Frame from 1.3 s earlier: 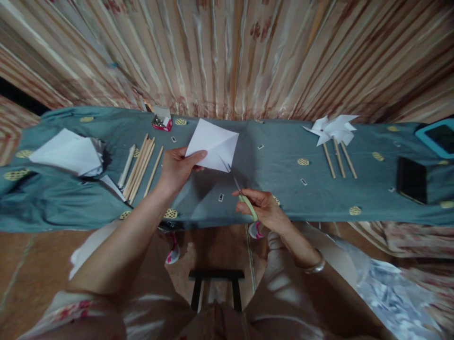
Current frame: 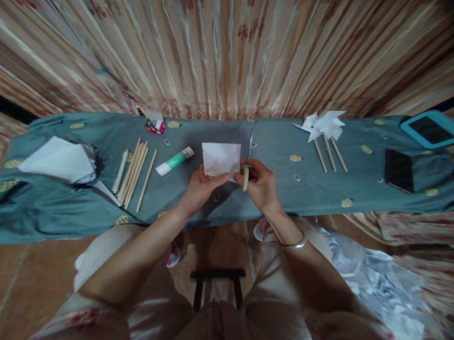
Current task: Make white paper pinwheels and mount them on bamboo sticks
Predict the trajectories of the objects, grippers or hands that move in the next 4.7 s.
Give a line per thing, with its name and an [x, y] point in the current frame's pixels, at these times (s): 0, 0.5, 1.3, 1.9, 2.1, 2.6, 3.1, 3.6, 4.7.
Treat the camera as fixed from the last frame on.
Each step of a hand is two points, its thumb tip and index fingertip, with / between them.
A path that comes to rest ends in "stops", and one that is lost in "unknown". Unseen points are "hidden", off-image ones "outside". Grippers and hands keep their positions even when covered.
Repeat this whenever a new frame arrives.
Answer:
white paper square: [221, 160] [217, 157] [199, 145] [205, 149] [207, 149] [207, 149] [207, 149] [208, 149] [211, 152]
green-handled scissors: [248, 164] [240, 168] [228, 193] [229, 192] stops
left hand: [233, 176]/[227, 168] [221, 168]/[217, 167] [207, 153]/[201, 154] [213, 159]/[207, 158] [213, 160]/[208, 158] [214, 159]/[208, 158] [213, 159]/[207, 158] [214, 161]/[209, 159] [218, 164]/[211, 162]
right hand: [231, 173]/[239, 165] [223, 177]/[231, 168] [218, 205]/[219, 199] stops

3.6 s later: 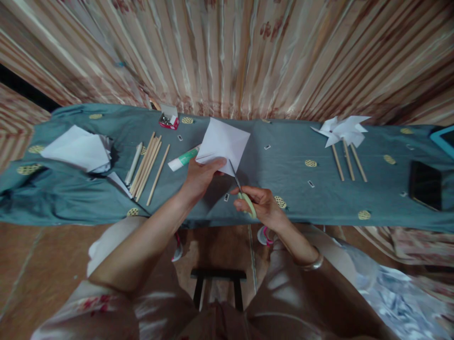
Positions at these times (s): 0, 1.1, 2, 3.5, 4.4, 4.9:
white paper square: [223, 146] [226, 150] [229, 152] [228, 151] [236, 164] [247, 184]
green-handled scissors: [241, 191] [242, 189] [243, 189] [241, 191] [281, 165] [279, 161]
left hand: [229, 160]/[223, 157] [232, 163]/[225, 161] [233, 166]/[227, 162] [233, 160]/[225, 158] [234, 170]/[227, 166] [240, 186]/[237, 181]
right hand: [230, 206]/[231, 197] [230, 205]/[233, 197] [231, 205]/[233, 197] [229, 208]/[232, 196] [264, 169]/[268, 166] [258, 167]/[267, 162]

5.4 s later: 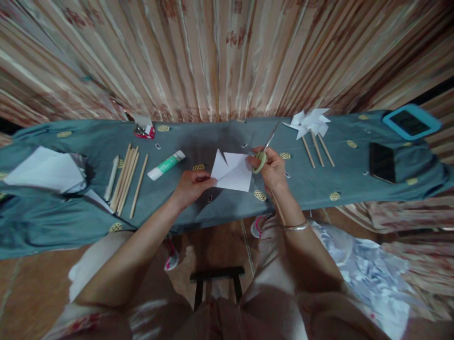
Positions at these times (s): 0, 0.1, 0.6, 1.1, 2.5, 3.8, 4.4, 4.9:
white paper square: [233, 171] [234, 169] [231, 157] [200, 154] [191, 149] [189, 149] [194, 153] [195, 153]
green-handled scissors: [263, 152] [265, 151] [263, 151] [242, 155] [214, 187] stops
right hand: [246, 154]/[254, 153] [247, 153]/[255, 152] [247, 150]/[255, 149] [226, 159]/[233, 156] [206, 196]/[205, 193] [203, 201]/[205, 192] stops

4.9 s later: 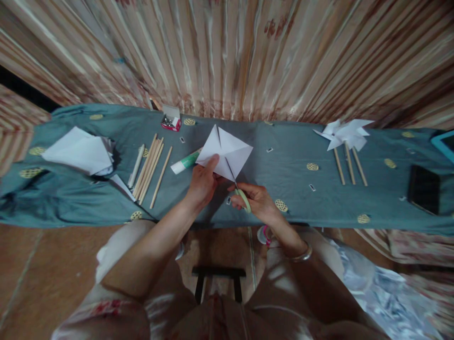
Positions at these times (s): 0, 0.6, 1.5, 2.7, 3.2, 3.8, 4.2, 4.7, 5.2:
white paper square: [224, 152] [223, 153] [213, 143] [239, 171] [239, 163] [218, 147] [224, 150] stops
green-handled scissors: [238, 187] [237, 186] [235, 197] [266, 172] [263, 172] [245, 191] stops
left hand: [220, 155]/[222, 157] [220, 154]/[221, 156] [211, 145]/[210, 147] [235, 160]/[237, 167] [249, 179]/[244, 169] [227, 160]/[224, 163] [231, 165]/[227, 168] stops
right hand: [227, 201]/[228, 193] [226, 201]/[228, 193] [228, 212]/[228, 203] [249, 181]/[258, 172] [246, 175]/[255, 171] [236, 199]/[235, 195] stops

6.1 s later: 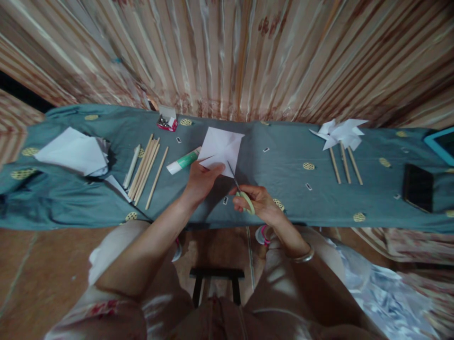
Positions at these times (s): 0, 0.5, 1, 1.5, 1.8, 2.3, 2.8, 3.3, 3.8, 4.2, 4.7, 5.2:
white paper square: [221, 151] [222, 152] [225, 153] [226, 153] [227, 154] [226, 155] [226, 156] [219, 152] [243, 179] [241, 182] stops
green-handled scissors: [239, 191] [239, 190] [240, 190] [240, 190] [240, 189] [240, 190] [240, 190] [249, 192] [267, 172] [268, 173] [265, 168] [271, 173]
left hand: [228, 166]/[223, 170] [229, 167]/[223, 170] [229, 169]/[226, 168] [230, 169]/[228, 167] [230, 170]/[228, 167] [229, 169]/[228, 166] [229, 169]/[227, 167] [225, 164]/[222, 159] [236, 188]/[230, 166] [224, 185]/[225, 164] [232, 192]/[238, 189] [230, 193]/[238, 189]
right hand: [229, 204]/[230, 198] [229, 203]/[231, 197] [228, 202]/[231, 197] [228, 201]/[231, 196] [228, 201]/[231, 195] [228, 200]/[231, 196] [227, 201]/[231, 196] [239, 201]/[244, 193] [268, 183]/[276, 170] [271, 181]/[271, 169] [264, 177]/[259, 170] [251, 190]/[240, 187]

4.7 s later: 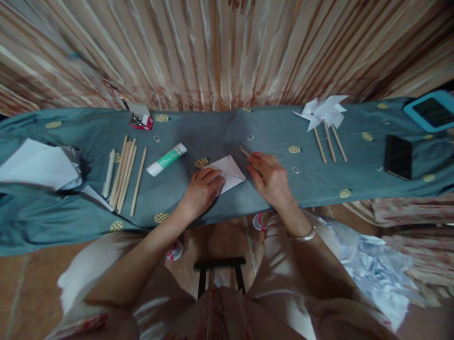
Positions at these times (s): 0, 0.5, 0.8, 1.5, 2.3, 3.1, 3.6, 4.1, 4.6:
green and white glue stick: [170, 158] [170, 158] [170, 158] [170, 158] [170, 158] [172, 157] [222, 179] [247, 159] [248, 157]
white glue stick cap: [153, 169] [153, 169] [153, 169] [153, 169] [153, 169] [157, 168] [205, 190] [206, 187] [189, 179]
bamboo stick: [138, 181] [138, 181] [138, 181] [138, 181] [138, 181] [143, 161] [153, 180] stops
left hand: [219, 186]/[226, 183] [218, 187]/[226, 182] [219, 187]/[225, 183] [222, 182]/[224, 181] [218, 196]/[223, 185] [166, 167]/[165, 160] [219, 188]/[219, 195] [218, 183]/[221, 183] [197, 173]/[203, 163]
right hand: [249, 167]/[244, 160] [238, 182]/[227, 180] [245, 185]/[234, 185] [244, 186]/[233, 185] [244, 185]/[234, 184] [234, 178]/[221, 176] [211, 184]/[208, 180] [233, 160]/[232, 170] [236, 155]/[235, 163]

